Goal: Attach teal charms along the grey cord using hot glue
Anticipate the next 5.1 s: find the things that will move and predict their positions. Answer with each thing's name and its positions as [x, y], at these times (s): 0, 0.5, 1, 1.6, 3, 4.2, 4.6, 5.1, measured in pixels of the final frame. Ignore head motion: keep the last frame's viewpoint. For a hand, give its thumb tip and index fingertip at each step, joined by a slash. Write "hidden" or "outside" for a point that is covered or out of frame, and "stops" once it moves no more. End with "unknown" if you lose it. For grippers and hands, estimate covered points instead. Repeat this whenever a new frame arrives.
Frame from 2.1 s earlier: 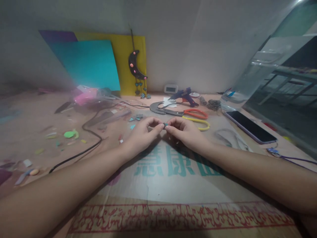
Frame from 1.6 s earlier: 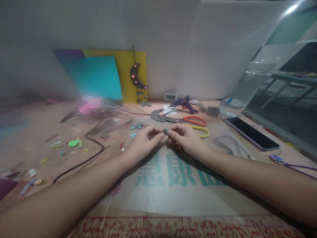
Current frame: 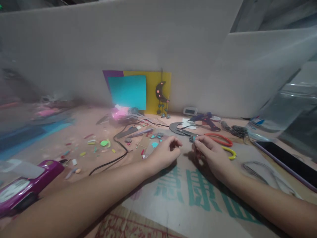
small teal charm: [193, 139] [190, 142] [189, 142] [188, 143] [188, 144] [187, 144] [185, 144] [183, 142]
grey cord: hidden hidden hidden hidden hidden hidden [189, 155] [189, 149]
left hand: [178, 150]/[181, 147] [174, 145]/[178, 143] [180, 146]/[180, 143] [178, 146]/[182, 142] [178, 148]/[182, 147] [185, 148]/[185, 147] [183, 145]/[182, 148] [181, 143]/[180, 146]
right hand: [193, 140]/[195, 145] [191, 143]/[193, 147] [190, 143]/[192, 148] [189, 144]/[191, 148] [189, 144]/[191, 149] [188, 144]/[191, 149] [187, 145]/[184, 141] [187, 156]/[186, 144]

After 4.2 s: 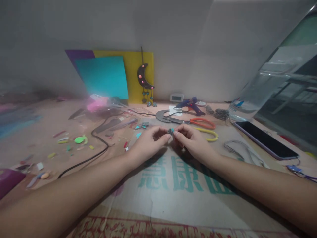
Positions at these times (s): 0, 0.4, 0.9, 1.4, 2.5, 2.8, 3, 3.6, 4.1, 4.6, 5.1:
grey cord: hidden [174, 142] [174, 136] [172, 138] hidden hidden hidden hidden hidden hidden hidden
right hand: [172, 131]/[176, 136] [171, 132]/[169, 128] [172, 143]/[172, 131] [172, 142]/[171, 131] [174, 135]/[174, 134] [175, 133]/[176, 136] [175, 132]/[176, 135] [172, 136]/[172, 138] stops

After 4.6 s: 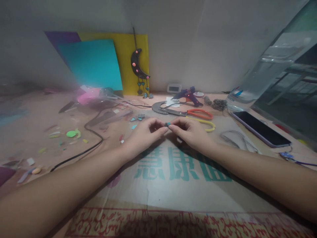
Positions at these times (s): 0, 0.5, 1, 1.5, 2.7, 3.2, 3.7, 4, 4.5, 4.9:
left hand: [168, 128]/[165, 129] [167, 126]/[164, 128] [164, 124]/[163, 127] [165, 126]/[165, 125] [160, 125]/[162, 124] [168, 131]/[169, 127] [166, 126]/[164, 130] [163, 123]/[160, 127] stops
right hand: [169, 126]/[169, 130] [169, 126]/[170, 129] [169, 128]/[170, 125] [170, 126]/[173, 125] [170, 123]/[170, 125] [170, 123]/[170, 126] [168, 125]/[168, 125] [169, 125]/[170, 122] [172, 121]/[173, 130] [172, 121]/[169, 123]

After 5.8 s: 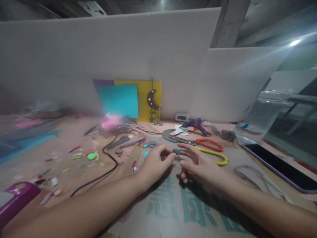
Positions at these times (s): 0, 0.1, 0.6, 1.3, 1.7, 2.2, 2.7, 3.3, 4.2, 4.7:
small teal charm: [176, 151] [177, 151] [176, 150] [176, 151] [176, 150] [176, 150] [179, 154] [180, 155] [178, 156] [177, 160]
left hand: [174, 154]/[172, 157] [174, 154]/[173, 158] [174, 153]/[172, 157] [175, 154]/[173, 157] [174, 153]/[171, 156] [174, 154]/[171, 157] [176, 157]/[173, 161] [180, 159]/[178, 160] [176, 155]/[176, 158] [174, 159]/[173, 162]
right hand: [178, 159]/[178, 145] [177, 160]/[177, 147] [179, 157]/[180, 153] [180, 155]/[177, 161] [179, 157]/[177, 146] [177, 156]/[180, 160] [181, 153]/[178, 155] [179, 153]/[182, 159] [179, 155]/[181, 157] [177, 159]/[178, 161]

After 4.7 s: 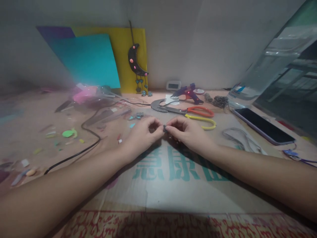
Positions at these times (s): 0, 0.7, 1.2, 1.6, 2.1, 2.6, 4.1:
small teal charm: [165, 128] [167, 123] [167, 122] [167, 123] [167, 125] [167, 123] [165, 119]
grey cord: hidden hidden hidden hidden hidden [202, 141] [193, 139]
dark blue hot glue gun: [188, 91] [188, 91] [188, 91] [188, 91] [188, 91] [188, 91] [199, 100]
left hand: [162, 128]/[161, 131] [157, 118]/[158, 127] [161, 119]/[162, 128] [161, 121]/[164, 121] [166, 126]/[164, 128] [164, 124]/[163, 126] [161, 121]/[160, 125]
right hand: [165, 128]/[166, 130] [168, 121]/[170, 124] [168, 122]/[169, 123] [168, 120]/[171, 125] [167, 123]/[169, 127] [198, 99]/[197, 100] [189, 109]/[189, 117]

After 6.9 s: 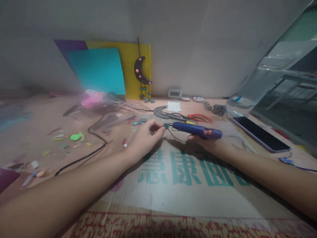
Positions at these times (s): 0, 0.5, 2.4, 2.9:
grey cord: [178, 139] [179, 139] [199, 149] [200, 149]
dark blue hot glue gun: [198, 131] hidden [202, 92] hidden

